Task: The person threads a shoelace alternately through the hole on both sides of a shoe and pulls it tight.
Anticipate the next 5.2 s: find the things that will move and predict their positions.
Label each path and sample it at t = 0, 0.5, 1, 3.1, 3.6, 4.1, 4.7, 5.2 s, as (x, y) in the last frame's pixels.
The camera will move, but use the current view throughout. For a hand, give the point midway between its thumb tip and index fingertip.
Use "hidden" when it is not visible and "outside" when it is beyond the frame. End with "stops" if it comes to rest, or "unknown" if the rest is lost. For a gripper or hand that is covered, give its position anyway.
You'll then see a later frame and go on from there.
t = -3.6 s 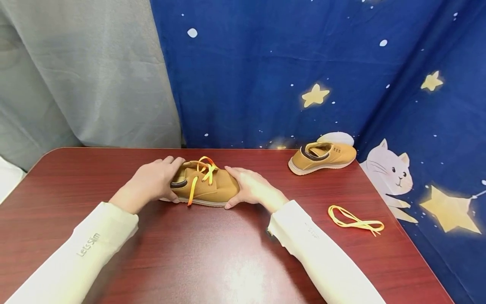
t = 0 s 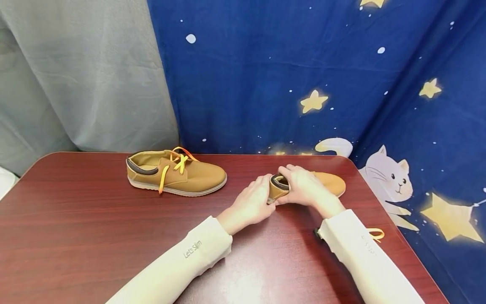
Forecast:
tan shoe with open eyelets: (306, 187) (294, 196) (282, 204) (229, 219) stops
yellow-orange shoelace: (374, 233) (374, 233) (374, 233) hidden (352, 228) (346, 221) (342, 222) (342, 218)
left hand: (269, 190) (261, 197) (249, 203) (229, 219) stops
right hand: (274, 192) (258, 202) (263, 201) unknown

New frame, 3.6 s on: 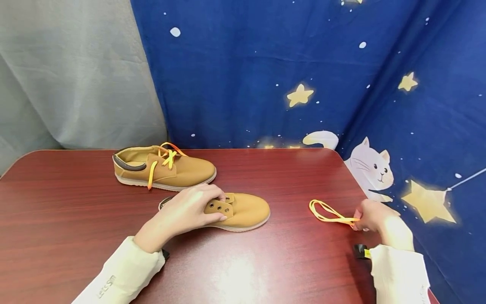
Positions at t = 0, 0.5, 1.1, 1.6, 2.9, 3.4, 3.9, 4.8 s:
yellow-orange shoelace: (336, 216) (330, 210) (327, 211) (327, 207) (314, 240) (314, 231) (250, 250) (248, 251)
right hand: (354, 228) (342, 209) (341, 216) (346, 211) (271, 221) (240, 236) (222, 229) (225, 226)

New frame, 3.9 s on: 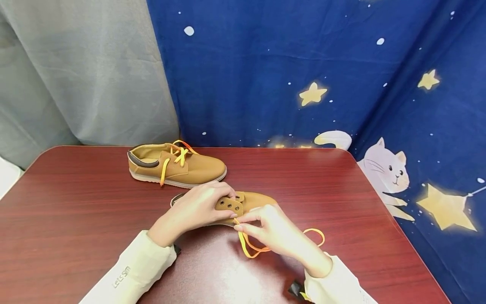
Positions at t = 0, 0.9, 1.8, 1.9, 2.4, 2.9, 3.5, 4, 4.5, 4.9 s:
left hand: (229, 209) (229, 210) (230, 209) (230, 209) (227, 202) (225, 210) (231, 214) (232, 205) stops
right hand: (232, 227) (235, 225) (235, 222) (234, 222) (233, 224) (233, 222) (233, 223) (242, 215) (237, 215) (237, 215)

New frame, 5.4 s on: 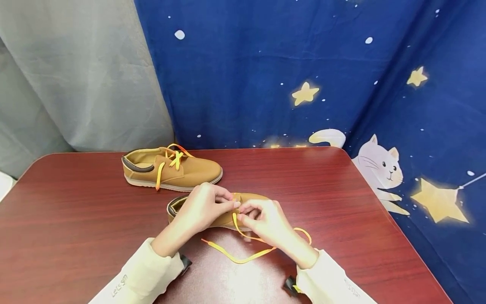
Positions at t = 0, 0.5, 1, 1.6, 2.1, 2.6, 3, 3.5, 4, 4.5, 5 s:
yellow-orange shoelace: (252, 249) (250, 237) (246, 236) (240, 231) (238, 234) (238, 237) stops
left hand: (232, 205) (230, 189) (214, 170) (183, 148) (222, 180) (240, 205) (234, 204) (233, 212) (236, 215) (229, 205) (228, 204)
right hand: (233, 217) (234, 220) (234, 222) (235, 223) (235, 222) (236, 223) (236, 219) (234, 199) (230, 192) stops

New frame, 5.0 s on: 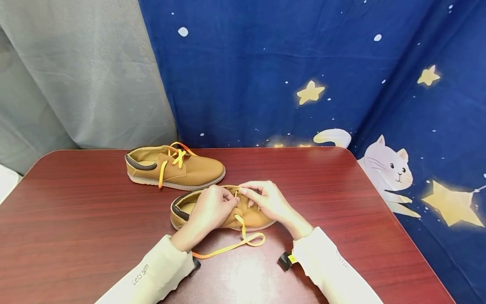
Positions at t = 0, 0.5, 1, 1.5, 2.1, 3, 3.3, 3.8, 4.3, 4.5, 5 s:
yellow-orange shoelace: (244, 239) (244, 239) (243, 238) (242, 237) (242, 236) (241, 235) (240, 234) (233, 230) (229, 224) (226, 224) (231, 230)
left hand: (230, 205) (231, 205) (230, 199) (219, 195) (219, 193) (215, 195) (215, 195) (214, 195) (215, 195) stops
right hand: (234, 191) (233, 189) (231, 189) (233, 182) (231, 187) (240, 153) (230, 175) (242, 146) (252, 134) (251, 141) (229, 191)

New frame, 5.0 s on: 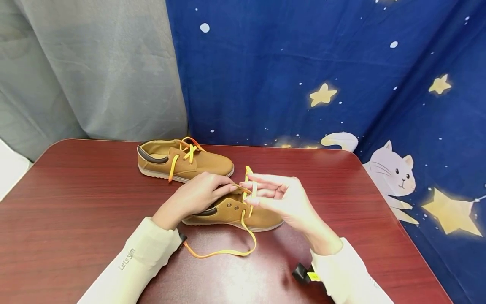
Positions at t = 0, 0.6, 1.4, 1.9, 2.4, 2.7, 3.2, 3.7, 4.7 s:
yellow-orange shoelace: (245, 226) (247, 228) (252, 233) (252, 234) (248, 226) (247, 225) stops
left hand: (230, 191) (229, 195) (227, 203) (220, 206) (228, 199) (225, 196) (210, 186) (198, 177) (174, 154)
right hand: (244, 189) (235, 200) (230, 214) (231, 217) (250, 207) (255, 208) (248, 216) stops

